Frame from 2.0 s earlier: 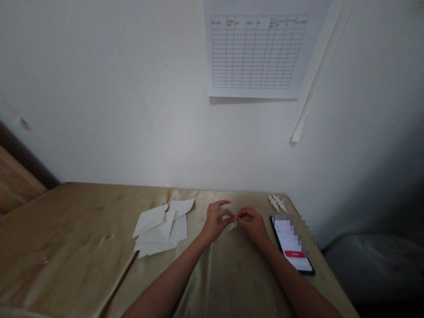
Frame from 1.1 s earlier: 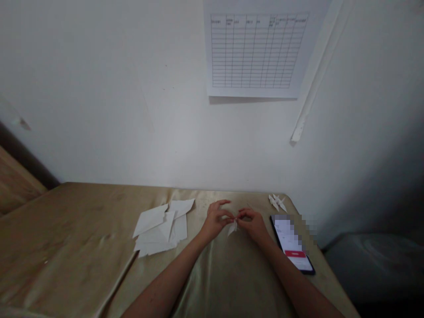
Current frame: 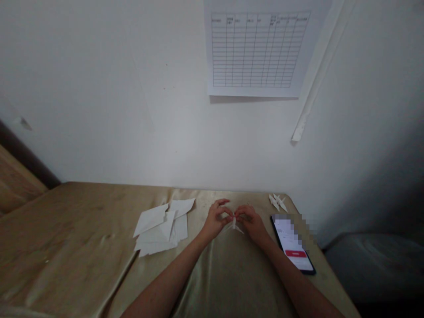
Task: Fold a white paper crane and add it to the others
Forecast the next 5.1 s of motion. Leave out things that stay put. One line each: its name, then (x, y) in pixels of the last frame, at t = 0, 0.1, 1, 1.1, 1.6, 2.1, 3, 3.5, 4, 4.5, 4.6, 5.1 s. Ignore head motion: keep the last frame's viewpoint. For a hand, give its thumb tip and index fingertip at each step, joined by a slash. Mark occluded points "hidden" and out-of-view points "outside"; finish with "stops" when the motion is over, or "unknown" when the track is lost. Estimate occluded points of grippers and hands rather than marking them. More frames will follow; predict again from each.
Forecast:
right hand: (237, 217)/(236, 218) (237, 217)/(235, 219) (238, 215)/(237, 208) (237, 215)/(237, 211) (237, 214)/(237, 215) stops

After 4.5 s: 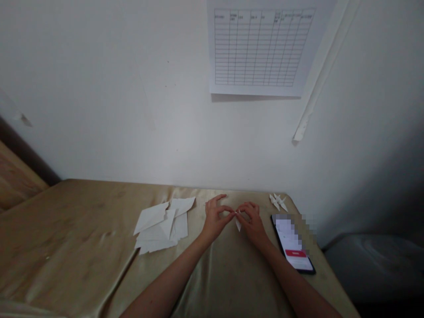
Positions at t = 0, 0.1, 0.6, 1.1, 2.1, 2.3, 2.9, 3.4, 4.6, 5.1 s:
white paper crane: (238, 221) (238, 221) (237, 221) (237, 220) (237, 221) (239, 222) (237, 220) (237, 209) (234, 220) (234, 216)
left hand: (235, 214)/(234, 212) (233, 214)/(234, 213) (233, 213)/(234, 212) (230, 211)/(233, 211) (232, 214)/(233, 215) (234, 215)/(234, 215) (231, 213)/(231, 213) (229, 210)/(228, 211) (230, 218)/(228, 220) (228, 215)/(228, 216)

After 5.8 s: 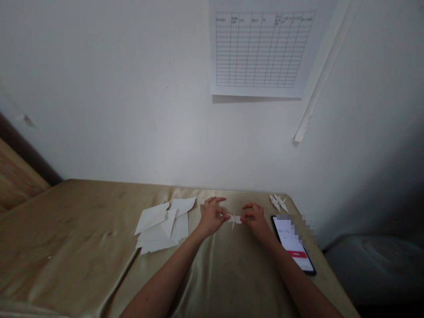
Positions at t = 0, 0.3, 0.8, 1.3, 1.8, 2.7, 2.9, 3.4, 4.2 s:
white paper crane: (235, 219) (234, 216) (234, 217) (234, 216) (246, 205) (269, 200) stops
left hand: (229, 217)/(228, 218) (228, 214)/(227, 215) (228, 216)/(227, 216) (227, 214)/(224, 214) (224, 212)/(222, 213) (225, 221)/(224, 217) (225, 220)/(224, 217) (219, 214)/(222, 207) (190, 205)/(186, 201)
right hand: (241, 218)/(241, 222) (242, 216)/(241, 220) (242, 217)/(242, 220) (241, 215)/(240, 217) (256, 205)/(254, 202) (273, 205)/(273, 208) (273, 206)/(273, 209) (255, 209)/(249, 202) (237, 220)/(236, 209)

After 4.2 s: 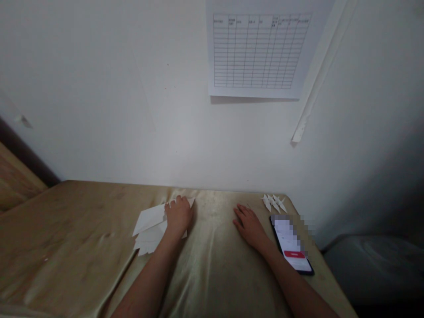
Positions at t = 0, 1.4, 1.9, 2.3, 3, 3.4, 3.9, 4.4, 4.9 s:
white paper sheet: (185, 203) (229, 220) stops
left hand: (188, 206)/(184, 201) (230, 227)/(233, 221) (232, 232)/(234, 216) (231, 224)/(231, 211) (229, 222)/(216, 206) (229, 221)/(233, 207) (227, 222)/(223, 207) (223, 223)/(226, 205) (224, 238)/(227, 224)
right hand: (235, 221)/(234, 209) (235, 222)/(232, 213) (243, 222)/(234, 211) (235, 224)/(230, 212) (243, 220)/(244, 209) (241, 225)/(231, 213) (238, 223)/(240, 210) (240, 221)/(239, 209) (236, 236)/(235, 220)

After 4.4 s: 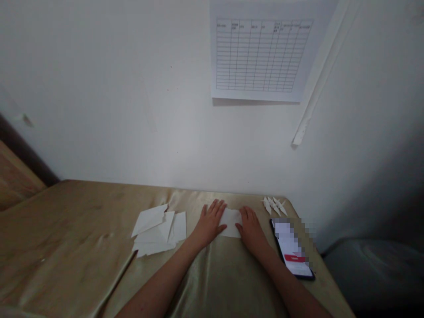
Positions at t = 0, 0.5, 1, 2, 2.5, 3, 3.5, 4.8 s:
left hand: (223, 225)/(226, 207) (224, 240)/(226, 226) (222, 225)/(224, 223) (223, 225)/(224, 225) (220, 225)/(223, 223) (221, 228)/(223, 220) (221, 226)/(222, 220) (220, 225)/(220, 214)
right hand: (240, 223)/(239, 211) (235, 239)/(235, 222) (240, 221)/(239, 222) (238, 224)/(240, 220) (239, 224)/(239, 223) (238, 223)/(239, 223) (239, 222)/(239, 223) (235, 224)/(232, 223)

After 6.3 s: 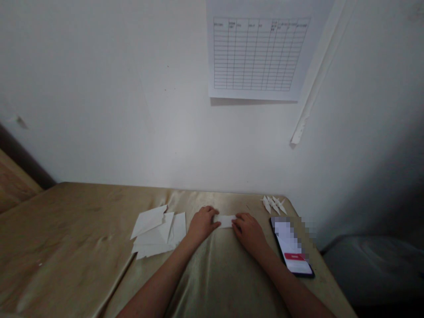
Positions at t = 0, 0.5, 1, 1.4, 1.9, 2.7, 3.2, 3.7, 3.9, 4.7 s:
left hand: (219, 224)/(219, 214) (219, 223)/(220, 216) (219, 224)/(219, 219) (219, 225)/(218, 215) (218, 224)/(219, 222) (223, 226)/(221, 218) (227, 227)/(221, 216) (218, 228)/(220, 217) (218, 228)/(221, 217) (227, 228)/(222, 216)
right hand: (235, 224)/(232, 222) (234, 224)/(231, 221) (234, 224)/(231, 220) (234, 224)/(231, 220) (234, 224)/(231, 221) (233, 224)/(232, 221) (232, 225)/(233, 219) (241, 225)/(236, 218) (245, 227)/(237, 218) (236, 226)/(238, 218)

